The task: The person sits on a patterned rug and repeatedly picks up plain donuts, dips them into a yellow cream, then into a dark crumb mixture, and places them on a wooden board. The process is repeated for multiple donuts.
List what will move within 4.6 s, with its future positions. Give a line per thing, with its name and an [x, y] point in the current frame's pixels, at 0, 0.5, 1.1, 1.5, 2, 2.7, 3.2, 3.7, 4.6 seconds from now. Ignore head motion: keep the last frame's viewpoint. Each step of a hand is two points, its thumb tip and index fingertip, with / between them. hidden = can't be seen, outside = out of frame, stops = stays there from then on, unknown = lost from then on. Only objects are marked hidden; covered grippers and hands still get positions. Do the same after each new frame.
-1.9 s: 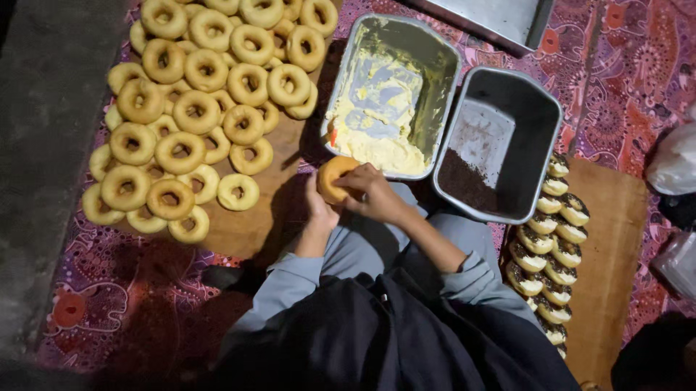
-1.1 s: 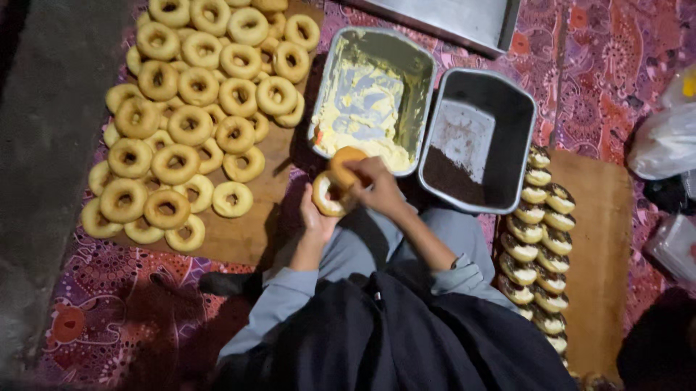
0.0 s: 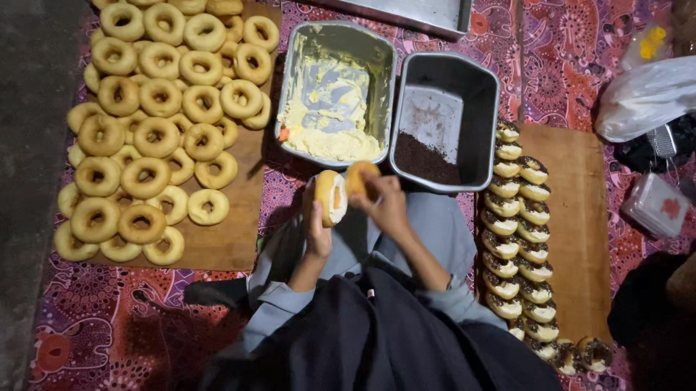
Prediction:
golden ring donut: [362, 180] [373, 173] [418, 167] [443, 175] [545, 184] [530, 161] stops
golden ring donut: [331, 198] [347, 200] [371, 214] [369, 213] [372, 209] [382, 208] [408, 186] [419, 165] [546, 138]
left hand: [313, 203]/[318, 183] [317, 198]/[336, 186] [345, 210]/[361, 207] [342, 208]/[359, 206] [338, 205]/[351, 213] [346, 206]/[365, 205] [367, 188]/[384, 195] [369, 180]/[389, 188] [372, 179]/[395, 186]
right hand: [357, 201]/[365, 175] [363, 202]/[365, 173] [418, 170]/[416, 160] [469, 171]/[458, 169] [557, 188]/[566, 184] [542, 164]/[551, 159] [425, 192]/[414, 179] [418, 178]/[416, 167] [554, 146]/[567, 141]

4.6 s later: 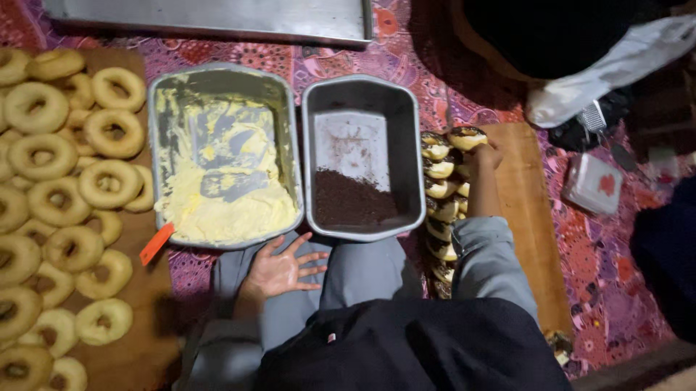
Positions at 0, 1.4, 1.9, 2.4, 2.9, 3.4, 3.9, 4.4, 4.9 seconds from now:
browned ring donut: [19, 369] outside [254, 295] [197, 299] [177, 279] [168, 300] [244, 304] [282, 316] [320, 189]
golden ring donut: hidden outside [207, 339] [186, 313] [184, 281] [181, 299] [209, 312] [269, 289] [254, 265]
left hand: [282, 235]/[311, 234] outside [211, 317]/[198, 306] [178, 293]/[187, 282] [168, 268]/[190, 247] [164, 281]/[191, 256] [180, 289]/[204, 273] [250, 268]/[280, 256] [230, 251]/[255, 236]
right hand: [478, 141]/[489, 133] [324, 265]/[321, 251] [262, 280]/[260, 266] [217, 305]/[213, 277] [204, 278]/[192, 266] [195, 309]/[186, 296] [255, 323]/[240, 310] [299, 325]/[286, 312] [326, 209]/[325, 188]

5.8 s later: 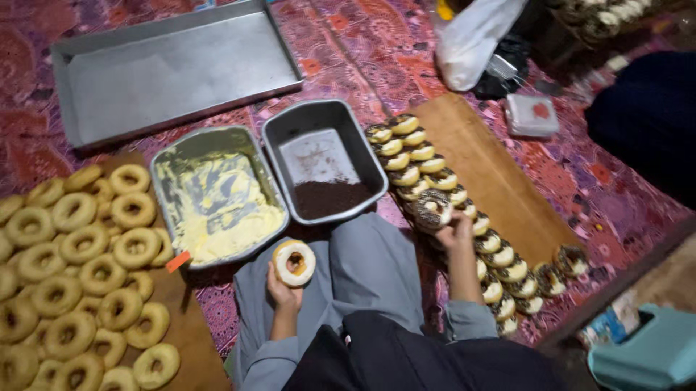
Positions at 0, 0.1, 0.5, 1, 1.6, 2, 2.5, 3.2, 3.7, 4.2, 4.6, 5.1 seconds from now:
browned ring donut: [432, 209] [470, 222] [582, 280] [563, 258] [551, 265] stops
golden ring donut: [294, 263] [294, 262] [290, 259] [274, 259] [279, 265] [306, 276] [333, 197] [358, 200] [545, 245] [530, 245] [537, 244] [537, 244]
left hand: [267, 263]/[283, 253] [268, 262]/[284, 252] [273, 260]/[288, 246] [264, 258]/[285, 240] [272, 261]/[288, 245] [300, 256]/[315, 252] [292, 243]/[313, 243] [295, 241]/[318, 236] [298, 238]/[319, 234] [293, 237]/[313, 234] [292, 236]/[313, 236] [286, 255]/[300, 245]
right hand: [452, 210]/[442, 199] [487, 226]/[480, 214] [604, 291]/[605, 278] [580, 264]/[588, 255] [570, 260]/[574, 259] [409, 239]/[403, 230] [337, 190]/[333, 189] [376, 193]/[361, 186] [566, 251]/[571, 244] [562, 244]/[560, 240] [520, 239]/[525, 231] [386, 238]/[381, 232]

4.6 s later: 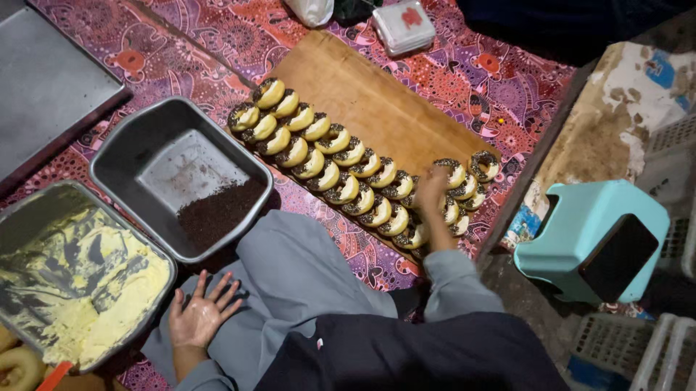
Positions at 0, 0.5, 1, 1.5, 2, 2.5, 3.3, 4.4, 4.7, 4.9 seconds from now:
pale yellow ring donut: outside outside outside outside outside outside [152, 389] [138, 353] [133, 355] [143, 353]
golden ring donut: outside outside outside outside outside outside [127, 365] [87, 355] [87, 350] [93, 353]
left hand: [176, 288]/[207, 271] [181, 308]/[194, 290] outside outside outside outside outside/[134, 384] [118, 369]/[122, 345] [117, 373]/[120, 345] [126, 368]/[128, 340]
right hand: [423, 178]/[425, 168] [280, 243]/[273, 239] [273, 245]/[264, 235] [257, 251]/[250, 246] [269, 234]/[264, 227] [251, 253]/[243, 240] [162, 367]/[142, 368] [119, 353]/[97, 355] [110, 347]/[93, 344] [121, 364]/[99, 359]

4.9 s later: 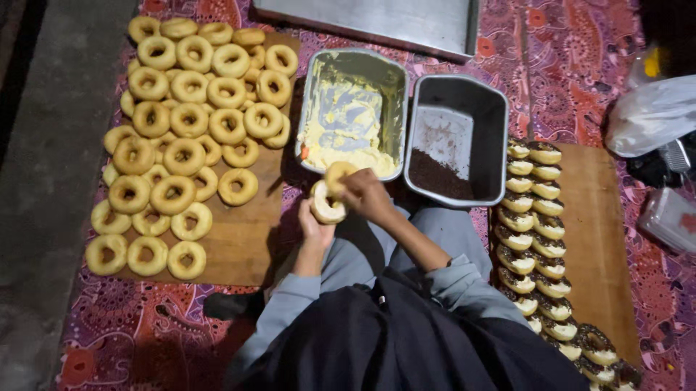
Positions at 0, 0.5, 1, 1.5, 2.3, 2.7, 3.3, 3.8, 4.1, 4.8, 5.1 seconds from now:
pale yellow ring donut: [327, 203] [354, 212] [423, 249] [387, 220] [378, 228] [368, 226] [365, 215] [372, 228] [402, 254] [419, 184] [481, 227]
golden ring donut: [341, 178] [377, 210] [426, 242] [408, 231] [418, 180] [442, 188] [616, 326] [589, 334] stops
left hand: [308, 198]/[324, 186] [339, 205]/[360, 195] [423, 276]/[415, 252] [374, 231]/[391, 218] [359, 215]/[377, 211] [352, 214]/[371, 211] [358, 207]/[373, 204] [371, 215]/[389, 216] [400, 229]/[404, 222] [357, 202]/[376, 202] [357, 201]/[378, 204]
right hand: [340, 200]/[338, 184] [385, 236]/[386, 216] [449, 231]/[424, 229] [410, 252]/[419, 233] [423, 180]/[423, 169] [460, 185]/[452, 178] [637, 333]/[647, 331] [627, 327]/[630, 323] [437, 230]/[419, 230] [423, 179]/[424, 177] [510, 223]/[497, 214]

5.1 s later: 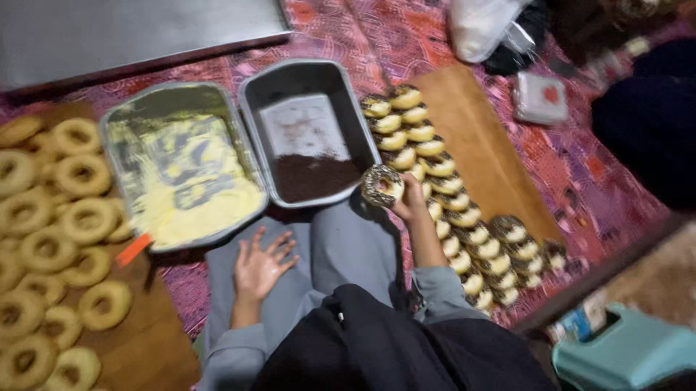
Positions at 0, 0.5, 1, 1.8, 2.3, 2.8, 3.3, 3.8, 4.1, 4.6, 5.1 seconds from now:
pale yellow ring donut: [382, 186] [501, 197] [497, 206] stops
golden ring donut: [104, 305] [104, 305] [104, 305] [102, 290] [58, 234] [248, 286] [185, 250] [179, 249] [184, 245] [213, 279] [283, 233]
golden ring donut: [48, 248] [48, 248] [48, 248] [48, 248] [48, 248] [228, 295] [197, 280] [197, 266] [196, 261] [205, 262] [269, 250]
left hand: [242, 238]/[265, 228] [241, 238]/[268, 227] [231, 251]/[258, 241] [95, 287]/[88, 307] [61, 226]/[64, 248] [218, 298]/[228, 277] [173, 287]/[187, 263] [174, 266]/[187, 244] [176, 272]/[190, 247] [184, 271]/[204, 246] [241, 247]/[261, 225]
right hand: [400, 173]/[385, 170] [526, 192]/[523, 188] [501, 205]/[499, 195] [286, 272]/[269, 272] [296, 248]/[289, 246] [257, 269]/[256, 257] [213, 257]/[200, 239] [209, 250]/[192, 242] [205, 242]/[191, 232] [238, 279]/[220, 267] [281, 246]/[276, 221]

